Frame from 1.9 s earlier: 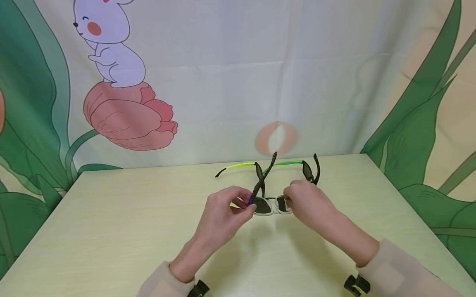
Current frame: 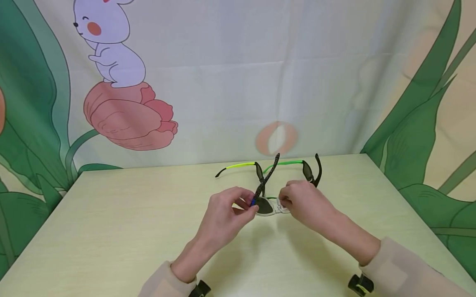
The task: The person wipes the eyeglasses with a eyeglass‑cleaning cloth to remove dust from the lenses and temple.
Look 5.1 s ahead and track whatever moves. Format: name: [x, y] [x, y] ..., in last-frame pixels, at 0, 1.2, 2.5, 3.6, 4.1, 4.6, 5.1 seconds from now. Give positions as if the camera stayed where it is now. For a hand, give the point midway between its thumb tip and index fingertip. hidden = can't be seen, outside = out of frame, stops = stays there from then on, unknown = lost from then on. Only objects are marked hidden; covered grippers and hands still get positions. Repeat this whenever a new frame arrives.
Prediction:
clear-framed sunglasses with black temples: [276, 205] [269, 205] [261, 208] [254, 208] [250, 209] [247, 202] [245, 200]
small white cleaning cloth: [282, 204] [283, 206] [284, 200] hidden [276, 223] [271, 224] [265, 226]
left hand: [249, 199] [243, 196] [236, 191] [232, 182] [232, 177] [233, 181] [239, 185]
right hand: [273, 198] [271, 195] [281, 200] [278, 202] [270, 208] [266, 211] [256, 215]

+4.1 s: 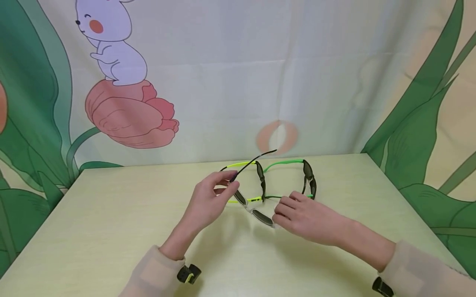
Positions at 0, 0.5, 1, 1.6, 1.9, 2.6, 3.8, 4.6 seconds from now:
clear-framed sunglasses with black temples: [251, 207] [247, 200] [245, 198] [242, 197] [239, 197] [237, 196] stops
small white cleaning cloth: [276, 222] [272, 222] [265, 224] [257, 227] [253, 228] [247, 228] [268, 224] [285, 216]
left hand: [233, 175] [234, 179] [240, 184] [237, 183] [234, 184] [232, 182] stops
right hand: [271, 207] [266, 209] [257, 213] [248, 217] [244, 219] [237, 219] [258, 217] [275, 209]

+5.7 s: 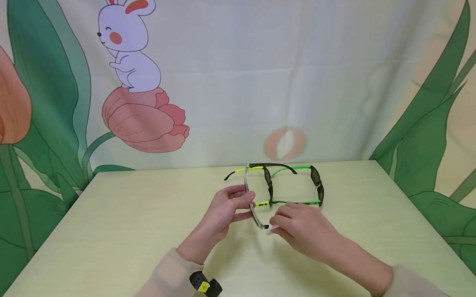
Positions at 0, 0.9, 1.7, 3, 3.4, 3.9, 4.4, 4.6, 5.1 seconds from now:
clear-framed sunglasses with black temples: [249, 199] [247, 199] [239, 198] [254, 207] [259, 211] [267, 215] [268, 215] [268, 216] [265, 213]
small white cleaning cloth: [272, 229] [280, 229] [300, 215] [299, 186] [296, 185] [285, 183] [282, 184] [282, 186] [288, 186]
left hand: [245, 185] [242, 185] [236, 185] [250, 193] [256, 196] [263, 198] stops
right hand: [263, 220] [269, 222] [289, 208] [285, 184] [281, 182] [273, 181] [270, 181] [271, 182] [277, 184]

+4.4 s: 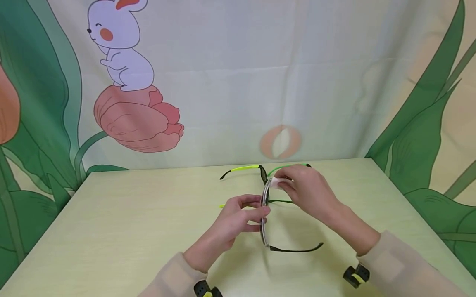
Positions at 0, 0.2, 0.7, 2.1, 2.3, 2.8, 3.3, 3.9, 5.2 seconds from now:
clear-framed sunglasses with black temples: [264, 214] [264, 215] [261, 212] [259, 211] [260, 211] [265, 216] [265, 216] [260, 212] [220, 193]
small white cleaning cloth: [277, 182] [278, 184] [284, 185] [294, 185] [290, 186] [282, 186] [280, 187] [286, 187] [305, 187]
left hand: [259, 197] [259, 198] [256, 198] [254, 196] [256, 197] [260, 200] [259, 201] [256, 198] [218, 183]
right hand: [266, 179] [267, 181] [273, 182] [281, 183] [277, 182] [270, 183] [269, 184] [275, 184] [292, 183]

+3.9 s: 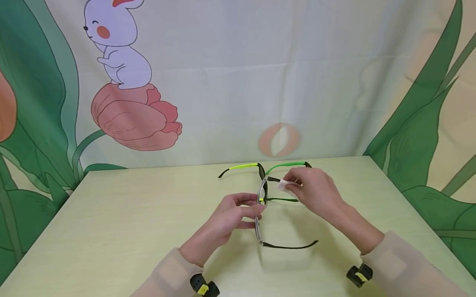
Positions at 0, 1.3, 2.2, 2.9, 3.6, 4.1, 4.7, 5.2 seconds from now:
clear-framed sunglasses with black temples: [258, 210] [218, 191] [198, 193] stops
small white cleaning cloth: [284, 185] [303, 185] [303, 187] [302, 188] stops
left hand: [254, 196] [216, 181] [199, 184] [199, 183] [198, 180] [198, 180] [200, 172] [228, 180]
right hand: [273, 182] [291, 181] [292, 182] [291, 184] stops

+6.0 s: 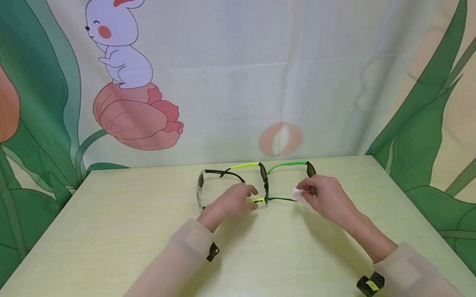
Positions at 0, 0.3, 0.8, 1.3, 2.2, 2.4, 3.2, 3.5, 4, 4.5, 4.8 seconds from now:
black sunglasses with yellow temples: [266, 182] [266, 182] [266, 182] [269, 181] [273, 174] [274, 172] [281, 176] [286, 177] [285, 176] stops
small white cleaning cloth: [297, 194] [298, 195] [297, 197] [298, 196] [297, 195] [295, 195] [287, 185] [289, 184] [286, 185] [277, 196] [277, 196]
left hand: [250, 194] [253, 195] [256, 195] [260, 192] [261, 184] [261, 184] [260, 189] [262, 193] stops
right hand: [288, 188] [288, 188] [288, 190] [290, 189] [288, 190] [286, 190] [281, 180] [279, 180] [275, 183] [268, 193] [268, 192]

